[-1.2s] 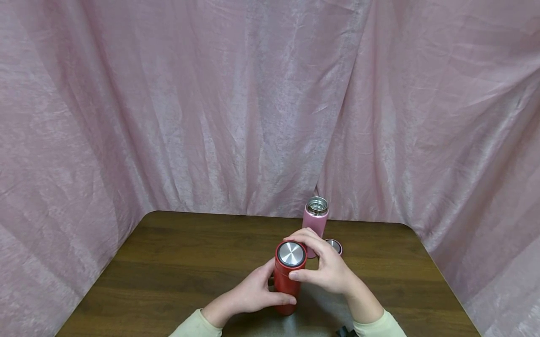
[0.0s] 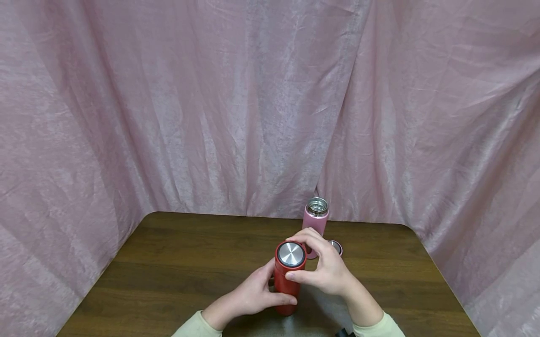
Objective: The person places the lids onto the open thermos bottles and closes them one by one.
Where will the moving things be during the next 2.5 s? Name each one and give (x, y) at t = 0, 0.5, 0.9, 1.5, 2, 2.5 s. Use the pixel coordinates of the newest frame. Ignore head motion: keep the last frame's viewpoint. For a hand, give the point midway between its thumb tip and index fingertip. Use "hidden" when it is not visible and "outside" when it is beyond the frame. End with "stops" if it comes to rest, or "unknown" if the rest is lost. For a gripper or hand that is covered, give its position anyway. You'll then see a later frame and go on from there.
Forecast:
red thermos bottle: (286, 288) (286, 288) (285, 286) (279, 272) (273, 252) (268, 235)
red thermos lid with steel top: (290, 256) (289, 256) (289, 253) (280, 241) (274, 223) (267, 207)
left hand: (293, 280) (293, 278) (292, 276) (285, 264) (278, 245) (272, 229)
right hand: (284, 258) (282, 257) (282, 255) (274, 241) (268, 224) (263, 206)

